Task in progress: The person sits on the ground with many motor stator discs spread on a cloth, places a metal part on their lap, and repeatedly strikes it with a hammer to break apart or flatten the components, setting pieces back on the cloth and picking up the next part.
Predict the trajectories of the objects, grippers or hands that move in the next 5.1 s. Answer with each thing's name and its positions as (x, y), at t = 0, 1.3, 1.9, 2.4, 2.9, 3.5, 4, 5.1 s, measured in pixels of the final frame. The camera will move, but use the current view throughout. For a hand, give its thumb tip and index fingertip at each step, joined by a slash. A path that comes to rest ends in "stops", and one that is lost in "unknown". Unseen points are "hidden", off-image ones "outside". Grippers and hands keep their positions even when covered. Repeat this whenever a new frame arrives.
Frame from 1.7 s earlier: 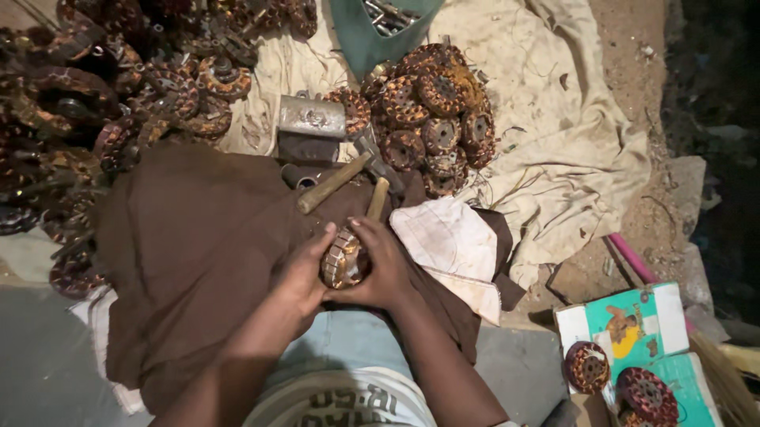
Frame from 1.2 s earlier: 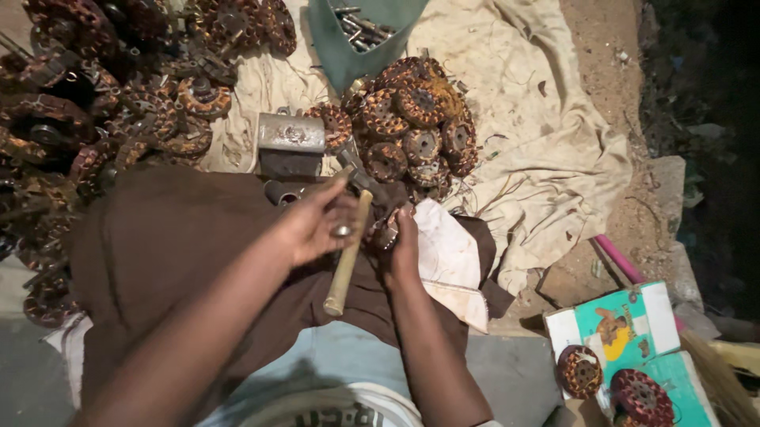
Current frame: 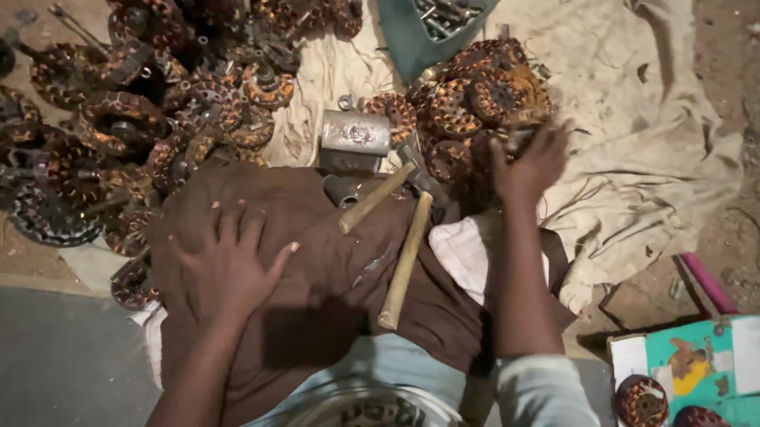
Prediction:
copper-wound stator disc: (518, 142) (502, 144) stops
short metal pipe: (340, 191) (353, 193) (375, 220) (599, 43) outside (375, 108) (368, 125) (368, 125)
short steel shaft: hidden (348, 158) (396, 208) hidden hidden hidden hidden hidden
left hand: (288, 249)/(258, 216) (286, 241)/(259, 214) (282, 243)/(254, 215) (286, 241)/(259, 215) (289, 239)/(261, 214) (285, 238)/(259, 216) (288, 241)/(261, 215) (201, 111)/(186, 118)
right hand: (489, 146)/(561, 122) (358, 216)/(358, 186) (361, 242)/(373, 200) (541, 28)/(619, 0) outside (358, 125)/(390, 88) (369, 160)/(408, 103) (432, 216)/(449, 193)

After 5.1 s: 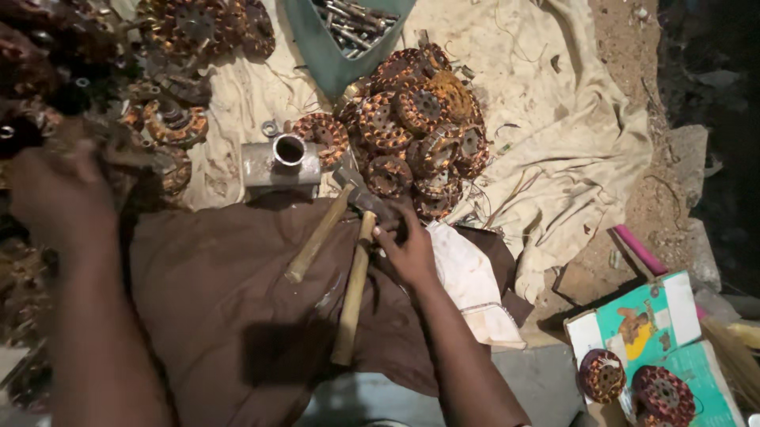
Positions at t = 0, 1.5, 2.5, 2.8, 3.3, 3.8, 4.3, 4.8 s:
large wooden-handled hammer: (355, 279) (355, 274) (391, 299) (443, 293) (476, 275) (367, 249) outside outside
copper-wound stator disc with shaft: (101, 152) (292, 140) (311, 142) stops
left hand: (95, 160)/(78, 170) (264, 115)/(259, 114) (280, 89)/(276, 117) (282, 87)/(281, 117) (286, 90)/(286, 113) (284, 93)/(280, 118) (278, 91)/(275, 116) (274, 93)/(273, 116)
right hand: (378, 232)/(392, 206) (369, 229)/(382, 210) (398, 252)/(388, 225) (440, 188)/(435, 140) (435, 160)/(445, 103) (348, 168)/(367, 95) outside outside

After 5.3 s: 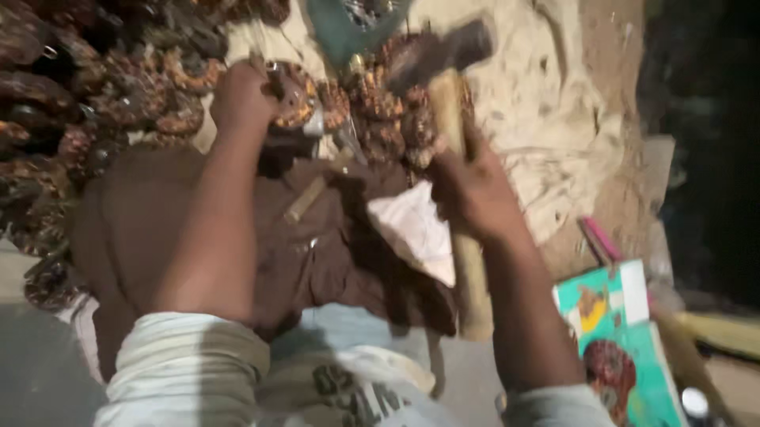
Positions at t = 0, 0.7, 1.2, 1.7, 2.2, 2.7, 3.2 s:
large wooden-handled hammer: (460, 178) (437, 154) (396, 168) (493, 147) (558, 190) (469, 193) (430, 177)
copper-wound stator disc with shaft: (286, 96) (319, 107) (325, 110) stops
left hand: (285, 85)/(267, 81) (293, 54)/(287, 76) (300, 54)/(294, 78) (303, 61)/(297, 80) (305, 58)/(299, 80) (300, 65)/(294, 88) (295, 60)/(290, 81)
right hand: (442, 149)/(451, 126) (382, 84)/(407, 39) (339, 101)/(366, 46) (560, 47)/outside (646, 94)/(618, 70) (456, 120)/(446, 106) (385, 98)/(386, 95)

